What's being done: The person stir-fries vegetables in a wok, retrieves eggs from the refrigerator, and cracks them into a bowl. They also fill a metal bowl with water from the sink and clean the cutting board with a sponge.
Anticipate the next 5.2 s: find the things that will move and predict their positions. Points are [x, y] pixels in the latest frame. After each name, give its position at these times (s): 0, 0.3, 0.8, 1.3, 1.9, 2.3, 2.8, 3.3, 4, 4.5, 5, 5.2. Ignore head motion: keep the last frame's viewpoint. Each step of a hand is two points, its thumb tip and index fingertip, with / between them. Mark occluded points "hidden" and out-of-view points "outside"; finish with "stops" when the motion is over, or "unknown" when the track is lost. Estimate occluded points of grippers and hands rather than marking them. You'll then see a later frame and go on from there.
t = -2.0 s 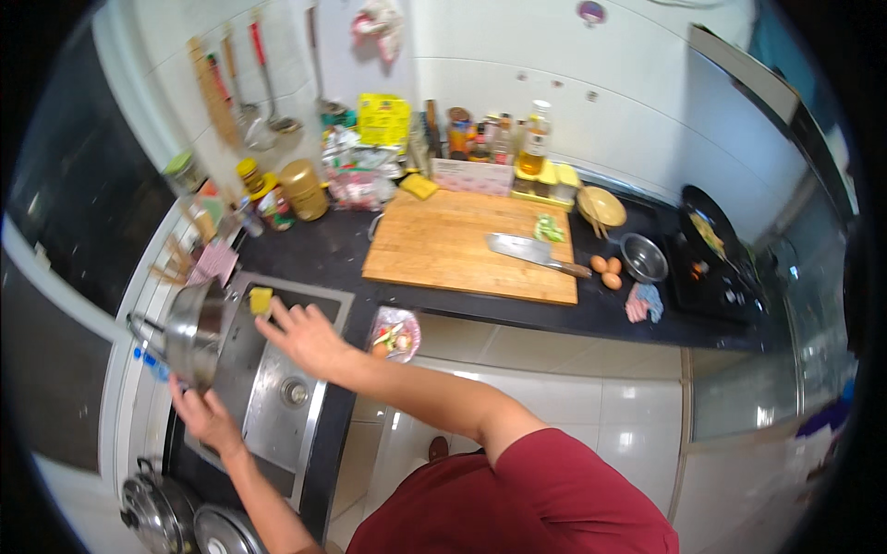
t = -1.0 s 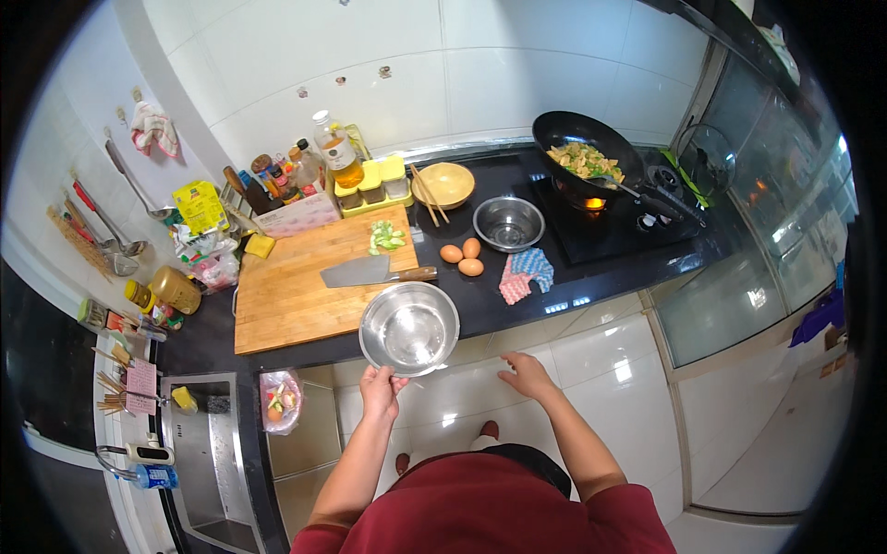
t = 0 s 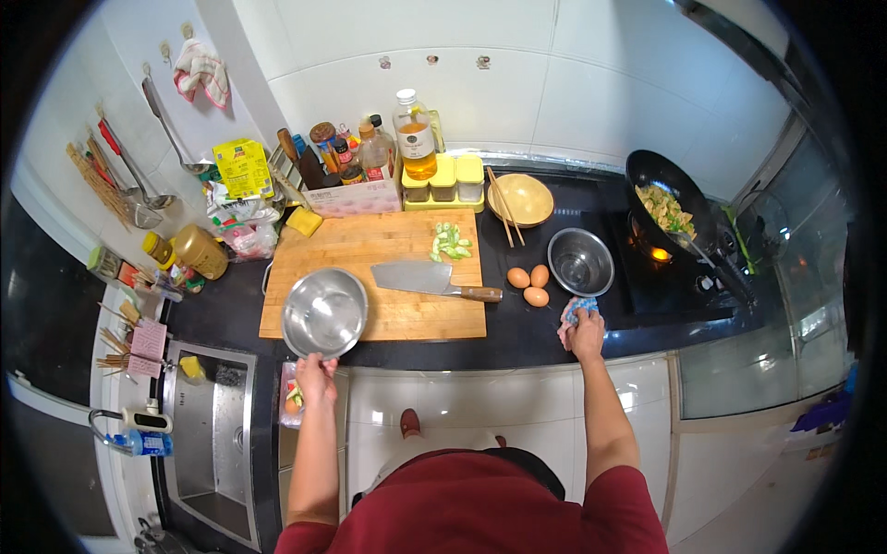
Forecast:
shiny steel bowl: [324, 313] [283, 291] [270, 322] [254, 311] [279, 261] [296, 255] stops
yellow and green sponge: [304, 220] [304, 220] [304, 220] [305, 222] [344, 294] [351, 308] [353, 302] [384, 247] [371, 272] [433, 326] [263, 323] [276, 336]
wooden-handled cleaver: [430, 281] [430, 281] [430, 281] [430, 281] [430, 281] [430, 281] [424, 292] [463, 274] [453, 272] [429, 257] [354, 271] [343, 282]
left hand: [319, 353]/[316, 352] [284, 329]/[281, 328] [274, 370]/[272, 364] [263, 365]/[260, 360] [277, 304]/[275, 302] [290, 293]/[289, 294] [358, 316]/[349, 290] [385, 260]/[387, 249] [376, 288]/[379, 279] [422, 347]/[424, 342] [262, 332]/[263, 326] [276, 351]/[275, 342]
right hand: [572, 328]/[578, 313] [513, 316]/[521, 301] [332, 243]/[340, 231] [322, 230]/[317, 212] [355, 312]/[340, 297] [450, 299]/[445, 284] [476, 328]/[479, 309] [490, 340]/[503, 331] [481, 341]/[492, 332] [459, 327]/[472, 321] [402, 332]/[410, 323] [392, 337]/[399, 328]

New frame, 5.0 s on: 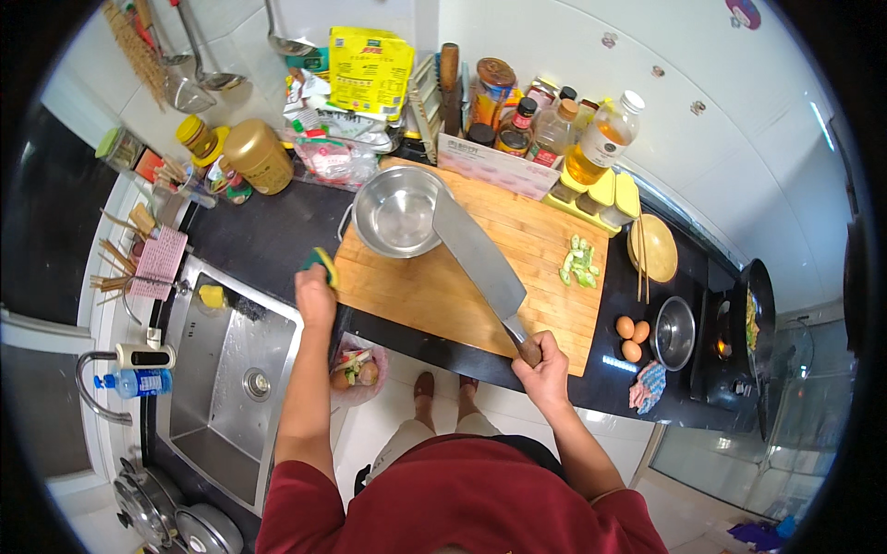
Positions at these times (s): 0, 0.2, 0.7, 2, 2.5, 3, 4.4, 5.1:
yellow and green sponge: [322, 267] [339, 294] [305, 357] [201, 382] [227, 364] [226, 341] [235, 344] [268, 341]
wooden-handled cleaver: [486, 267] [466, 277] [365, 293] [218, 374] [211, 352] [240, 366] [351, 259] [497, 110]
left hand: [322, 283]/[326, 277] [340, 317]/[343, 308] [311, 378]/[308, 366] [210, 391]/[208, 375] [241, 389]/[232, 368] [229, 364]/[221, 341] [240, 360]/[236, 340] [273, 364]/[265, 342]
right hand: [518, 357]/[531, 351] [505, 358]/[518, 352] [445, 349]/[450, 327] [296, 360]/[281, 346] [279, 369]/[275, 373] [304, 380]/[300, 385] [440, 332]/[431, 316] [553, 124]/[552, 116]

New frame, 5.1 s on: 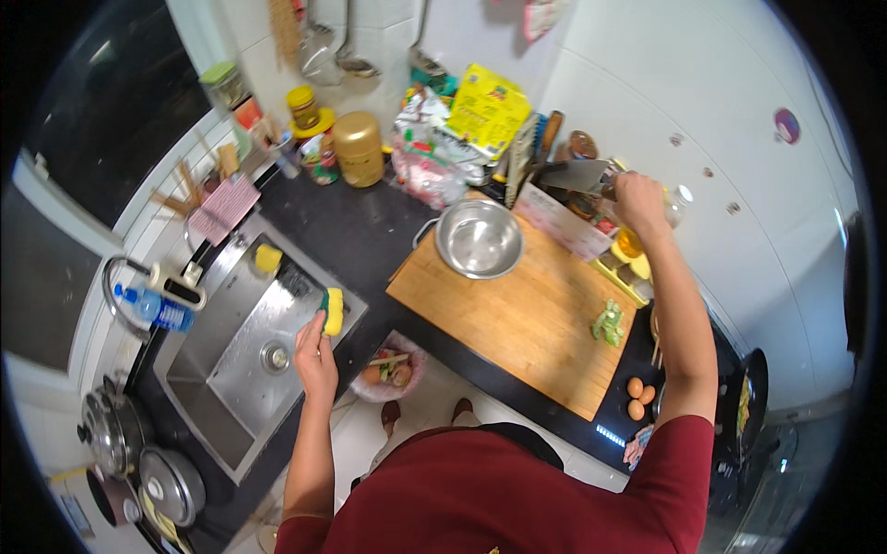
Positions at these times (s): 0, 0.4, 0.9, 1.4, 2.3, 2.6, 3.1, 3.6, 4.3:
yellow and green sponge: [331, 312] [317, 344] [379, 360] [475, 365] [500, 372] [550, 347] [592, 383] stops
wooden-handled cleaver: [582, 176] [546, 167] [563, 173] [563, 173] [563, 173] [563, 173] [563, 173] [563, 173] hidden
left hand: [323, 336]/[323, 313] [314, 369]/[311, 349] [375, 385]/[379, 364] [449, 382]/[468, 372] [496, 387]/[505, 372] [505, 350]/[514, 337] [549, 378]/[563, 364] [602, 403]/[616, 379] [615, 316]/[614, 318]
right hand: [620, 198]/[621, 192] [569, 178]/[568, 176] [543, 247]/[545, 218] [501, 410]/[519, 383] [493, 380]/[498, 364] [543, 348]/[551, 343] [604, 416]/[609, 415] [639, 421]/[633, 426] [636, 437]/[641, 431]

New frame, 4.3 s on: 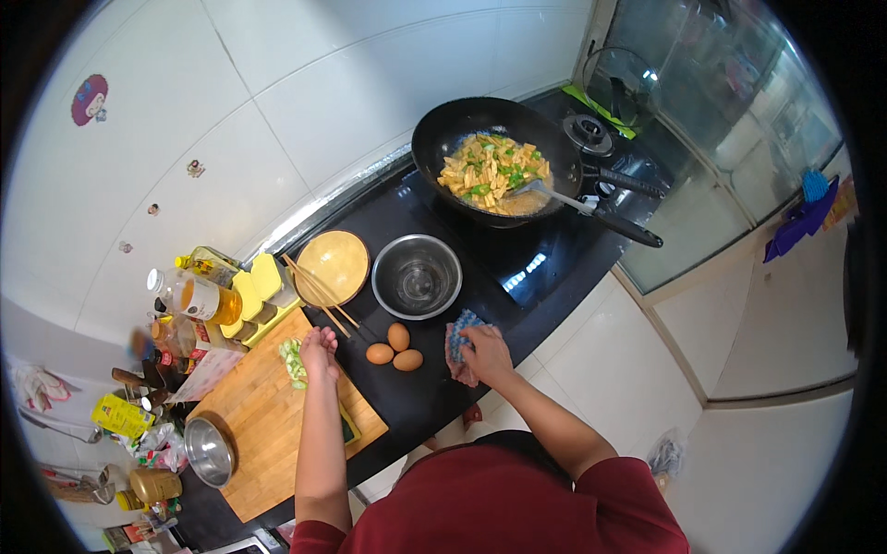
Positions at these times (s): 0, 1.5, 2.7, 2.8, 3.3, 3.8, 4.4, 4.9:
blue and pink cloth: [466, 345] [542, 258] [479, 356] stops
yellow bowl: [331, 269] [331, 269] [337, 298] [336, 298] [325, 301] stops
pair of wooden chopsticks: [320, 295] [315, 317] [312, 294] [313, 293] [309, 297] [307, 269] stops
brown egg: [407, 360] [407, 360] [402, 363] [402, 366] [416, 368] [389, 346] [345, 296] [395, 383]
left hand: [313, 328]/[318, 326] [305, 332]/[306, 334] [314, 328]/[310, 323] [312, 327]/[308, 321] [333, 347]/[326, 339] [336, 347]/[328, 339] [332, 313]/[316, 286] [340, 361]/[333, 350]
right hand: [462, 347]/[461, 334] [541, 277]/[539, 261] [411, 378]/[405, 366] [409, 376]/[405, 368] [424, 382]/[415, 357] [391, 353]/[390, 338] [348, 284]/[342, 291] [412, 397]/[394, 379]

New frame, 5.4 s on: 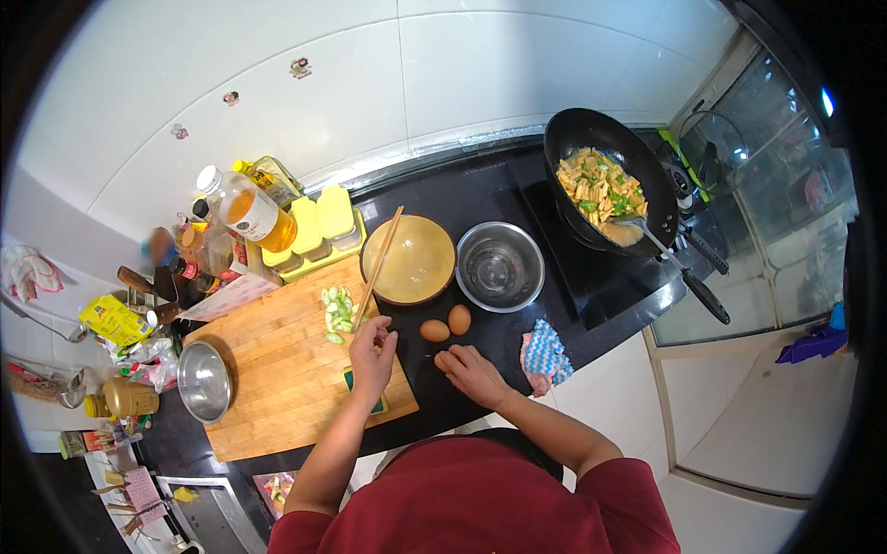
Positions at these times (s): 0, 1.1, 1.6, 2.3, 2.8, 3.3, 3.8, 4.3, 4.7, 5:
brown egg: [445, 360] [417, 253] [411, 246] [412, 247] [405, 244] [408, 249] [400, 245] [395, 266] [388, 273] [388, 283]
left hand: [394, 335]/[389, 322] [415, 263]/[413, 238] [409, 256]/[403, 238] [410, 256]/[404, 239] [397, 259]/[396, 233] [399, 266]/[397, 234] [404, 263]/[391, 236] [402, 264]/[402, 246] [396, 272]/[393, 252] [387, 268]/[391, 267]
right hand: [449, 376]/[442, 357] [418, 253]/[412, 244] [414, 256]/[406, 236] [415, 258]/[406, 236] [428, 247]/[414, 237] [430, 251]/[416, 237] [409, 247]/[407, 227] [419, 274]/[419, 251] [456, 335]/[457, 307] [467, 338]/[465, 313]

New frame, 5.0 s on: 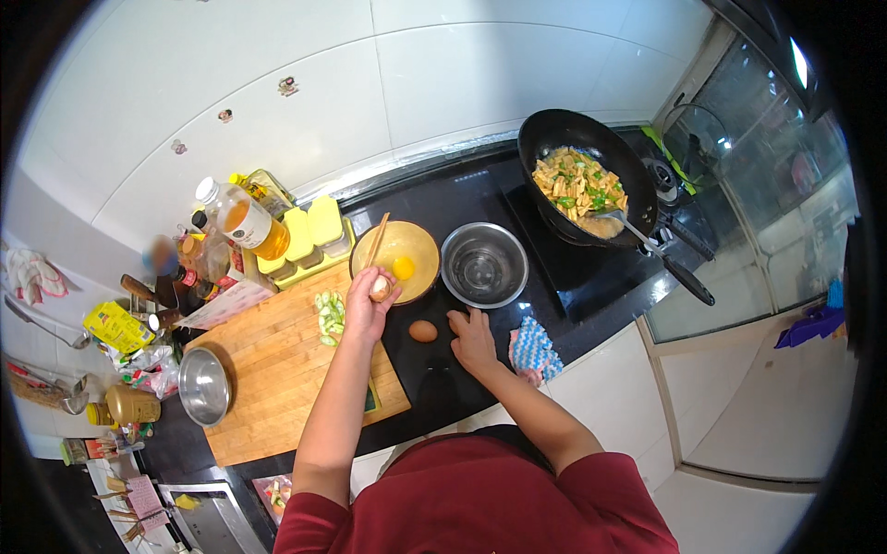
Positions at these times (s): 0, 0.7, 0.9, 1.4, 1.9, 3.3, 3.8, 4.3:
brown egg: [378, 287] [384, 292] [381, 294] [380, 294] [382, 266] hidden hidden hidden
brown egg: [456, 321] [463, 330] [463, 329] [465, 327] [410, 254] [390, 248] [382, 232] [388, 251]
left hand: [375, 270]/[378, 269] [377, 271]/[379, 277] [375, 273]/[376, 279] [376, 272]/[376, 279] [400, 268]/[403, 239] [384, 260]/[385, 237] [375, 245]/[378, 223] [383, 259]/[381, 239]
right hand: [456, 336]/[453, 312] [466, 343]/[456, 326] [466, 341]/[457, 324] [466, 341]/[457, 323] [413, 245]/[403, 237] [405, 253]/[390, 238] [404, 232]/[390, 219] [407, 247]/[405, 239]

